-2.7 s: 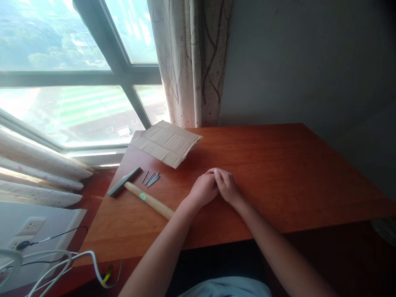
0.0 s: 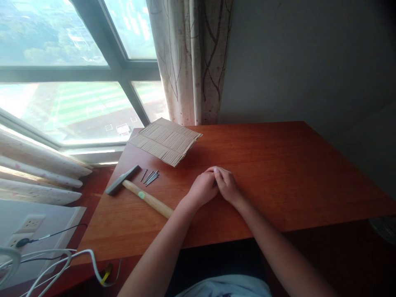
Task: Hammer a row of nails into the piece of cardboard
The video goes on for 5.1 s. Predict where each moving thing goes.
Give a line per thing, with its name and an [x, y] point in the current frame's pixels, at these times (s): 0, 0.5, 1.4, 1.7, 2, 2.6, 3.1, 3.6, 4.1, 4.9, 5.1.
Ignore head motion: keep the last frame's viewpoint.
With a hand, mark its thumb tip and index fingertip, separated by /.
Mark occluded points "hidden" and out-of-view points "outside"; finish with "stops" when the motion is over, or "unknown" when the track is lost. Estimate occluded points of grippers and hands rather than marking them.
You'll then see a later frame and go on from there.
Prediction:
wooden-handled hammer: [141, 194] [141, 194] [141, 194] [141, 194] [141, 194] [216, 155] [254, 151] [253, 154] stops
left hand: [217, 183]/[221, 184] [218, 184]/[223, 185] [166, 181]/[167, 178] [143, 182]/[144, 178] [143, 192]/[145, 188] [169, 188]/[170, 184] [178, 191]/[182, 187] [184, 194]/[176, 200] [184, 194]/[176, 200] [155, 157]/[156, 151] [170, 141]/[166, 134]
right hand: [216, 169]/[205, 174] [216, 170]/[206, 175] [203, 181]/[200, 184] [149, 229]/[162, 209] [151, 221]/[155, 207] [223, 181]/[222, 175] [258, 167]/[262, 173] [256, 169]/[259, 173] [255, 170]/[258, 174] stops

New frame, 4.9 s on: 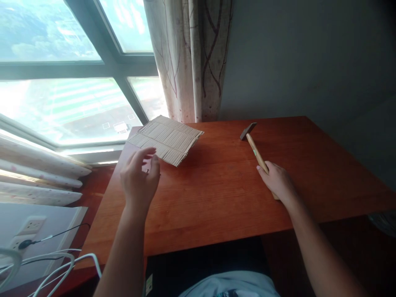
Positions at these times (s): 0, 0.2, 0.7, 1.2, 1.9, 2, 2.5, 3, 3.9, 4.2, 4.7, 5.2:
brown cardboard piece: [166, 139] [166, 139] [190, 153] [219, 179] stops
bunch of steel nails: [153, 177] [153, 177] [153, 177] [153, 177] [153, 177] [153, 177] [153, 177] [153, 177] [156, 176] [158, 174] [160, 173] [161, 172]
left hand: [156, 158]/[157, 151] [171, 139]/[166, 132] [192, 156]/[191, 145] [198, 165]/[202, 156] [191, 168]/[190, 176] [191, 168]/[190, 176] [164, 173]/[163, 174] [152, 179]/[151, 178] [156, 178]/[157, 173] [158, 177]/[160, 171] stops
right hand: [259, 167]/[263, 173] [258, 167]/[262, 174] [269, 159]/[269, 151] [243, 162]/[241, 157] [241, 163]/[238, 158] [241, 164]/[238, 158] [262, 155]/[262, 149] [257, 162]/[257, 152] stops

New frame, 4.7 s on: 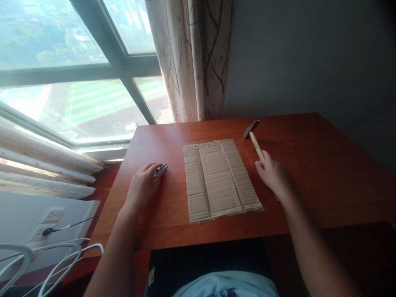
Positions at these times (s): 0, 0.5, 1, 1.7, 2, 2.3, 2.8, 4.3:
left hand: [162, 173]/[163, 167] [162, 175]/[164, 168] [162, 172]/[159, 160] [163, 170]/[166, 164] [165, 169]/[167, 161] [172, 160]/[172, 155] [169, 159]/[169, 156] [162, 172]/[162, 173]

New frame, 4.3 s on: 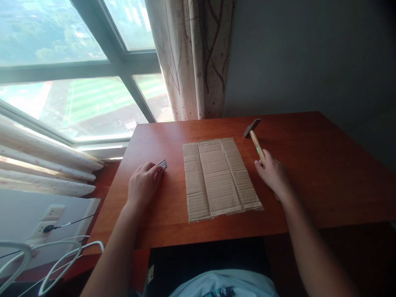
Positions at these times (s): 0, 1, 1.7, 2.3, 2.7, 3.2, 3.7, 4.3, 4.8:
single steel nail: hidden hidden [160, 170] [162, 172] [185, 145] [198, 142] stops
left hand: [162, 171]/[162, 172] [162, 171]/[161, 172] [162, 171]/[161, 171] [163, 174]/[161, 177] [186, 148]/[183, 146] [196, 142]/[197, 143] stops

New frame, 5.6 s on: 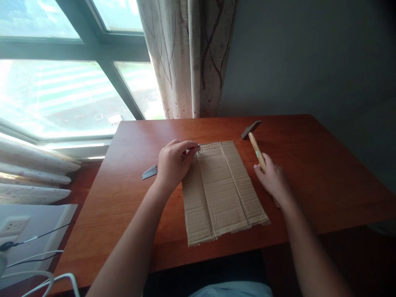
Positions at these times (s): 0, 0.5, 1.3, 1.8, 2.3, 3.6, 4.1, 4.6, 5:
wooden-handled hammer: [258, 153] [259, 155] [260, 146] [242, 146] [239, 148] [237, 151] [236, 154] [239, 150] [235, 153]
left hand: [196, 149]/[198, 148] [196, 149]/[198, 148] [196, 149]/[199, 148] [194, 149]/[199, 148] [194, 150]/[199, 148] [195, 150]/[199, 148] [195, 150]/[198, 149] [201, 161]/[198, 147] [202, 160]/[200, 147]
right hand: [257, 165]/[260, 154] [259, 162]/[258, 156] [258, 150]/[262, 158] [243, 154]/[263, 167] [239, 155]/[259, 168] [239, 158]/[256, 170] [237, 160]/[254, 170] [240, 159]/[256, 170] [237, 160]/[252, 170]

